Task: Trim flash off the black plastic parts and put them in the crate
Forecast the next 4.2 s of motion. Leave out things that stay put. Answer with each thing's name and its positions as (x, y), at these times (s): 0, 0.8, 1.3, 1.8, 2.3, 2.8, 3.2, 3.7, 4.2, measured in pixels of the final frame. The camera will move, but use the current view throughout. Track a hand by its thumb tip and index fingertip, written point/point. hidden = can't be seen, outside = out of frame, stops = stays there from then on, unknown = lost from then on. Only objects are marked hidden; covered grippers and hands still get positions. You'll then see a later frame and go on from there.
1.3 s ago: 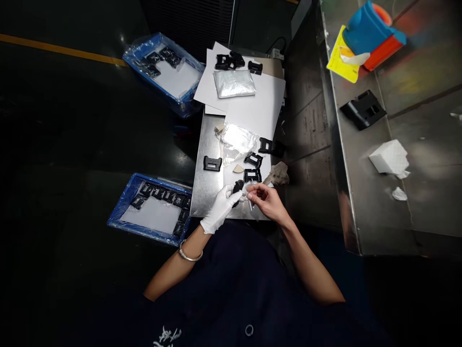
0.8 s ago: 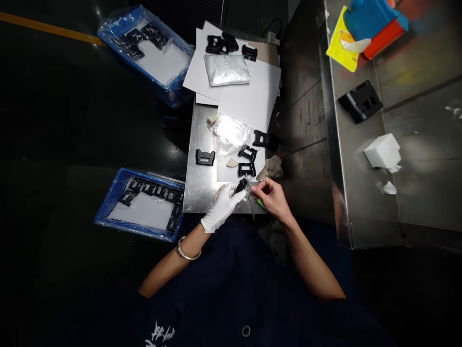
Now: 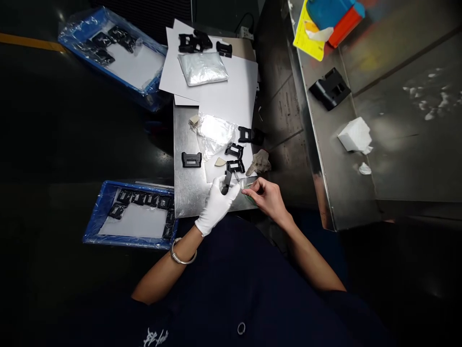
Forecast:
black plastic part: (227, 181) (228, 185) (221, 182) (209, 183) (221, 190) (226, 188) (226, 187) stops
small clear plastic bag: (247, 185) (237, 193) (234, 190) (236, 184) (226, 186) (229, 183) (235, 181) stops
green air blow gun: (246, 190) (250, 195) (261, 197) stops
left hand: (239, 185)/(231, 178) (234, 189)/(230, 184) (227, 192)/(223, 185) (215, 189)/(216, 184) (229, 200)/(235, 193) (223, 180)/(225, 181) (231, 191)/(231, 184) (227, 182)/(229, 183) (230, 192)/(234, 180)
right hand: (242, 189)/(256, 195) (240, 192)/(240, 197) (239, 188)/(239, 193) (244, 186)/(243, 190) (234, 193)/(232, 196) (235, 191)/(233, 194) (233, 190)/(233, 195) (233, 192)/(232, 197) (230, 192)/(229, 197)

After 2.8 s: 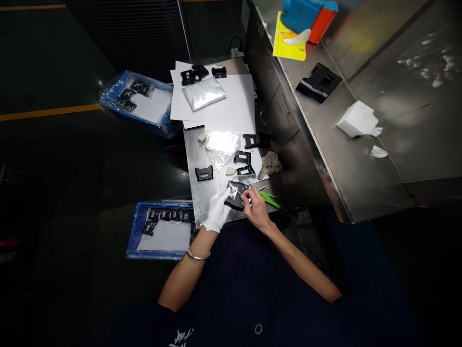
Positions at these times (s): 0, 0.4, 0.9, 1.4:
left hand: (231, 188)/(233, 188) (241, 197)/(240, 190) (236, 188)/(238, 190) (240, 198)/(243, 186)

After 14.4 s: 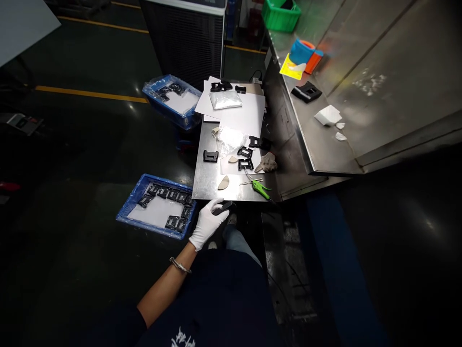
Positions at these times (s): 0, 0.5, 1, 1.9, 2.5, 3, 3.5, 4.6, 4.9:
black plastic part: (222, 207) (215, 184) (210, 172) (227, 149) (223, 152) (222, 154) (223, 157) (210, 156) (208, 156)
slim metal trimming knife: (249, 182) (254, 176) (257, 170) (247, 113) (232, 111) (234, 118) (238, 119) (231, 128) (227, 122)
left hand: (229, 211)/(224, 199) (222, 183)/(217, 181) (217, 170)/(213, 170) (229, 158)/(225, 160) (226, 161)/(224, 163) (226, 164)/(225, 165) (225, 169)/(224, 169) (217, 156)/(212, 146) (220, 160)/(209, 146)

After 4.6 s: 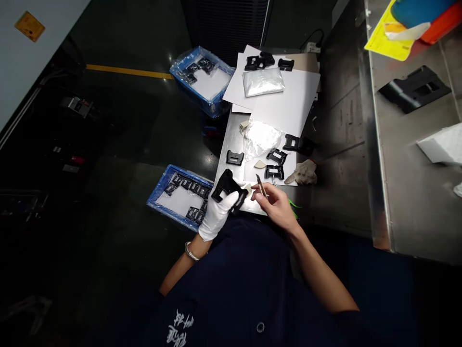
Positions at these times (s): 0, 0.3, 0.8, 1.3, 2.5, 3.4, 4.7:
black plastic part: (230, 190) (228, 187) (229, 187) (229, 187) (239, 192) (249, 201) (244, 202)
slim metal trimming knife: (261, 187) (256, 198) (255, 202) (254, 199) (258, 191) (266, 187) (279, 202)
left hand: (238, 193)/(234, 175) (241, 194)/(231, 173) (245, 192)/(228, 173) (243, 192)/(229, 174) (251, 197)/(241, 178) (254, 207)/(250, 183) (248, 198)/(251, 183)
right hand: (255, 194)/(252, 192) (258, 200)/(261, 207) (245, 200)/(260, 212) (244, 196)/(260, 208) (251, 188)/(266, 204) (258, 183)/(270, 199) (278, 201)/(278, 218)

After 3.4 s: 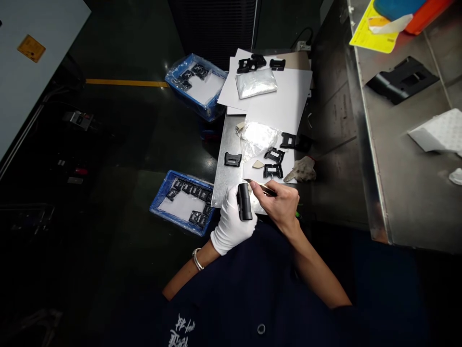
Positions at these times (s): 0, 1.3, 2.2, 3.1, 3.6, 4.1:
black plastic part: (245, 201) (239, 203) (236, 193) (245, 198) stops
slim metal trimming knife: (261, 187) (275, 200) (259, 200) (281, 195) (264, 198) (262, 197)
left hand: (251, 207)/(244, 183) (244, 199)/(244, 184) (225, 180)/(230, 183) (257, 207)/(250, 198) stops
right hand: (253, 183)/(267, 199) (273, 200)/(275, 217) (244, 203)/(244, 196) (277, 201)/(272, 186) (267, 204)/(269, 191) (263, 202)/(266, 191)

